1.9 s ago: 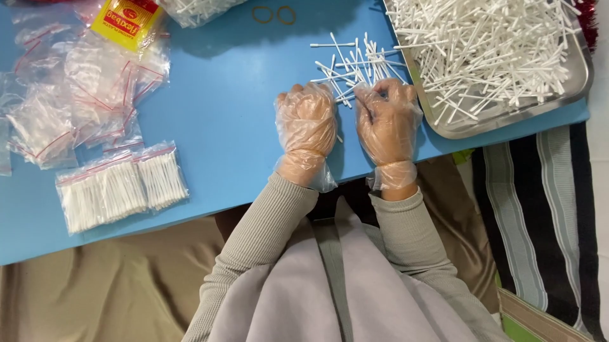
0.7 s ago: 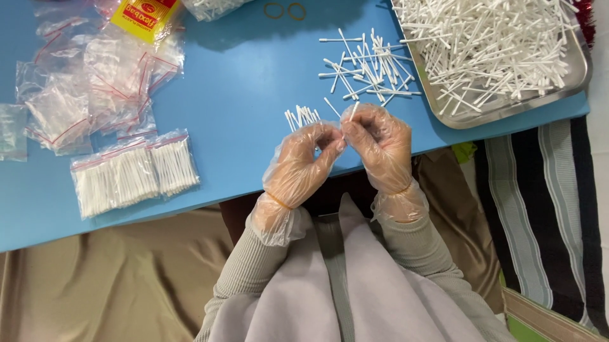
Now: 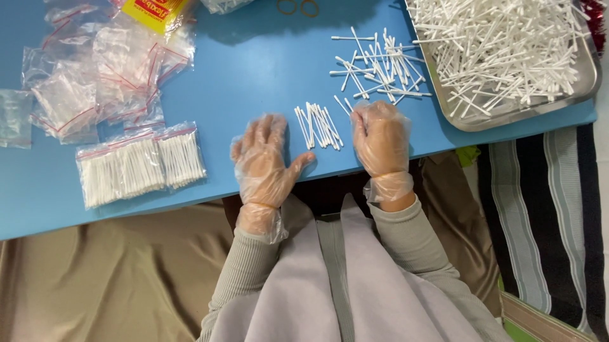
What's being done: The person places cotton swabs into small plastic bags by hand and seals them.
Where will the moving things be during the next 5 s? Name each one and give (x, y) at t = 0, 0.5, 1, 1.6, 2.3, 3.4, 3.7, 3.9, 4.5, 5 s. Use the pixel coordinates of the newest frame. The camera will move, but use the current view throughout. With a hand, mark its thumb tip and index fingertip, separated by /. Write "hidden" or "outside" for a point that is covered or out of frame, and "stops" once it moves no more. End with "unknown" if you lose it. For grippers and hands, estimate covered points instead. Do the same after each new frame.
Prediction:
small clear zip bag with red seal: (145, 117) (145, 117) (145, 117) (145, 117) (132, 118) (161, 113) (213, 114) (243, 129) (280, 130) (276, 137)
left hand: (317, 156)/(285, 124) (331, 156)/(295, 113) (316, 160)/(278, 111) (118, 139)/(93, 120) (120, 127)/(113, 113) (156, 143)/(148, 141) (191, 142)/(195, 146) (237, 144)/(241, 141) (286, 155)/(287, 148) (283, 159)/(281, 158)
right hand: (354, 113)/(356, 117) (332, 128)/(333, 125) (335, 114)/(332, 105) (177, 125)/(170, 110) (137, 119)/(127, 100) (168, 109)/(164, 91) (223, 125)/(222, 119) (246, 143)/(241, 138) (290, 148)/(286, 146) (284, 151)/(283, 154)

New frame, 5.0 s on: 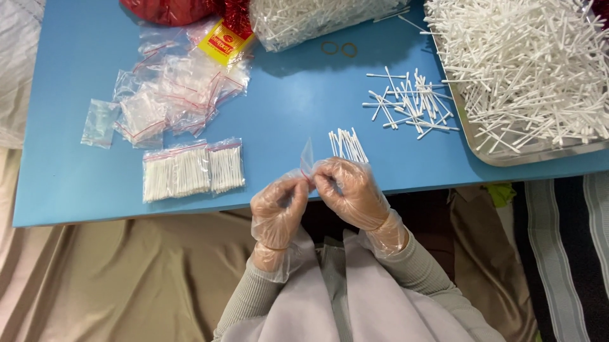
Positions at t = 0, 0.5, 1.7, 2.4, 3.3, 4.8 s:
small clear zip bag with red seal: (307, 161) (304, 178) (321, 173) (321, 168) (316, 180) (310, 179)
left hand: (312, 181)/(310, 180) (292, 175)/(304, 163) (288, 159)/(289, 144) (274, 159)/(279, 163) (327, 176)/(326, 170) (332, 175)/(314, 161)
right hand: (313, 174)/(313, 177) (318, 184)/(319, 187) (337, 190)/(341, 185) (335, 195)/(334, 182) (313, 198)/(307, 195) (368, 139)/(370, 142)

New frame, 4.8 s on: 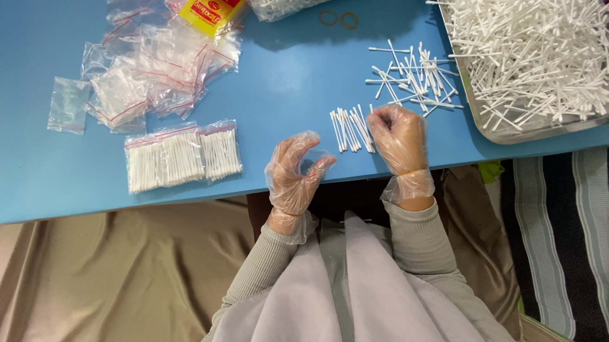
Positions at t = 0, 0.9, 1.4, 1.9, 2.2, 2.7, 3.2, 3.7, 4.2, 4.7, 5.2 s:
small clear zip bag with red seal: (313, 160) (333, 152) (309, 146) (313, 149) (327, 148) (324, 151) (322, 159) (323, 155) (327, 158) (313, 158) (307, 157)
white cotton swab: (372, 114) (352, 147) hidden hidden hidden hidden hidden hidden hidden hidden hidden
white cotton swab: hidden hidden hidden (368, 101) (379, 127) hidden hidden hidden hidden hidden hidden
white cotton swab: hidden hidden hidden hidden hidden hidden hidden (376, 98) (367, 151) hidden hidden
left hand: (335, 155)/(317, 140) (360, 153)/(345, 128) (332, 141)/(314, 124) (335, 144)/(319, 128) (353, 155)/(332, 129) (346, 154)/(328, 131) (348, 157)/(333, 135) (344, 156)/(328, 134) (347, 154)/(333, 135) (338, 158)/(324, 137) (328, 153)/(309, 132)
right hand: (369, 116)/(370, 119) (358, 145)/(359, 140) (355, 111)/(363, 117) (366, 105)/(369, 103) (393, 106)/(391, 96) (363, 118)/(362, 122) (363, 112)/(366, 112) (382, 104)/(377, 101) (393, 138)/(399, 137) (382, 113)/(372, 108) (371, 110)/(372, 111)

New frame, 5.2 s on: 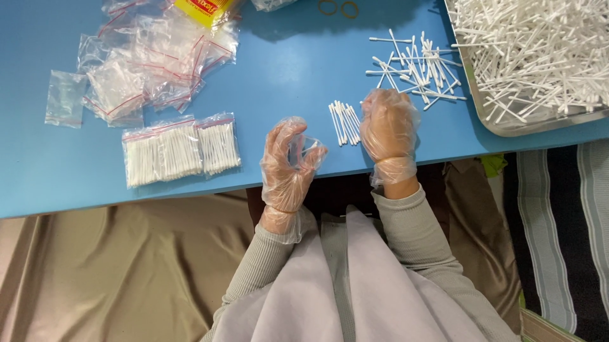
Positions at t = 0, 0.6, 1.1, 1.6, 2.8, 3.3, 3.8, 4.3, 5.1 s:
small clear zip bag with red seal: (304, 151) (322, 156) (305, 152) (303, 153) (305, 148) (306, 149) (326, 152) (306, 149) (302, 151)
white cotton swab: (364, 106) (336, 151) hidden hidden hidden hidden hidden hidden hidden
white cotton swab: hidden hidden hidden hidden (357, 115) (363, 97) (347, 142) hidden hidden
left hand: (325, 147)/(306, 126) (343, 153)/(326, 129) (328, 147)/(308, 125) (323, 147)/(304, 128) (327, 142)/(307, 122) (326, 142)/(307, 124) (346, 148)/(332, 128) (323, 142)/(306, 122) (321, 144)/(304, 126)
right hand: (369, 103)/(371, 105) (347, 135)/(350, 137) (361, 112)/(364, 108) (365, 117)/(370, 120) (364, 105)/(362, 104) (367, 97)/(365, 95) (358, 137)/(365, 135) (355, 116)/(353, 114) (364, 104)/(364, 103)

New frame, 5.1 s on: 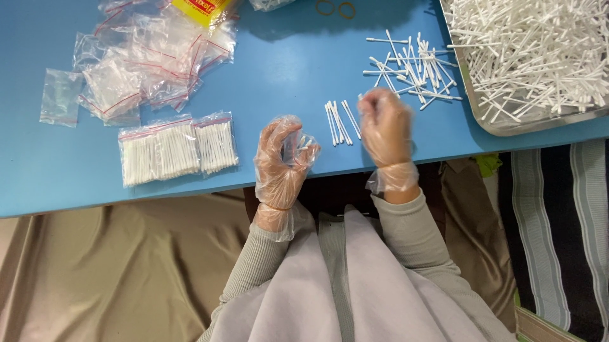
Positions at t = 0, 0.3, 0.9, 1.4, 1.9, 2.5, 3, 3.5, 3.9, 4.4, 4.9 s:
small clear zip bag with red seal: (300, 150) (311, 149) (307, 150) (313, 146) (301, 147) (302, 147) (313, 149) (318, 148) (320, 151) (295, 151) (296, 147)
white cotton swab: (362, 102) (363, 137) hidden hidden hidden hidden hidden hidden hidden hidden hidden
white cotton swab: hidden hidden hidden hidden hidden (361, 118) (368, 121) (376, 124) (330, 146) hidden hidden
left hand: (319, 142)/(301, 124) (332, 145)/(314, 125) (324, 143)/(313, 124) (326, 153)/(311, 128) (322, 141)/(302, 124) (321, 140)/(301, 123) (327, 142)/(312, 125) (332, 145)/(317, 127) (334, 147)/(320, 127) (317, 143)/(292, 128) (328, 149)/(292, 121)
right hand: (361, 103)/(362, 103) (377, 120)/(381, 115) (311, 169)/(307, 151) (315, 169)/(318, 161) (342, 111)/(353, 109) (361, 100)/(364, 91) (360, 104)/(359, 94) (376, 100)/(374, 92) (332, 143)/(331, 140) (350, 106)/(364, 113) (357, 90)/(360, 95)

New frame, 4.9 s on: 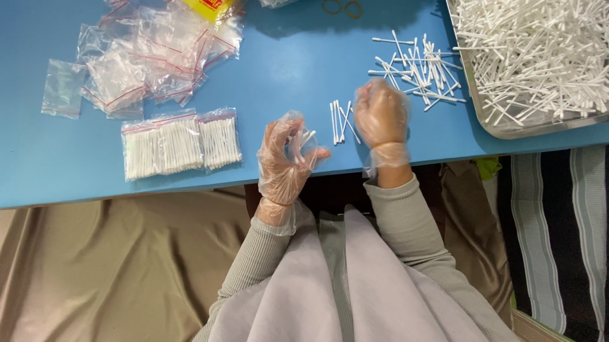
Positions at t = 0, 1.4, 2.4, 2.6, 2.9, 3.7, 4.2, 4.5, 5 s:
small clear zip bag with red seal: (302, 144) (308, 154) (298, 145) (303, 146) (315, 151) (309, 150) (301, 147) (301, 147) (319, 149)
white cotton swab: hidden hidden (368, 105) (381, 98) (340, 153) hidden hidden hidden hidden
white cotton swab: hidden hidden (345, 121) (345, 121) (345, 121) (348, 110) (350, 104) (354, 102) (356, 137)
left hand: (334, 148)/(299, 119) (327, 143)/(314, 132) (322, 137)/(289, 130) (329, 139)/(295, 129) (334, 142)/(309, 133) (331, 141)/(303, 130) (324, 141)/(290, 129) (324, 140)/(291, 128) (334, 139)/(309, 130)
right hand: (362, 90)/(366, 94) (312, 177)/(308, 170) (371, 107)/(373, 109) (384, 97)/(381, 78) (353, 141)/(357, 137) (345, 127)/(337, 121) (352, 99)/(357, 109) (356, 91)/(359, 103) (382, 118)/(391, 118)

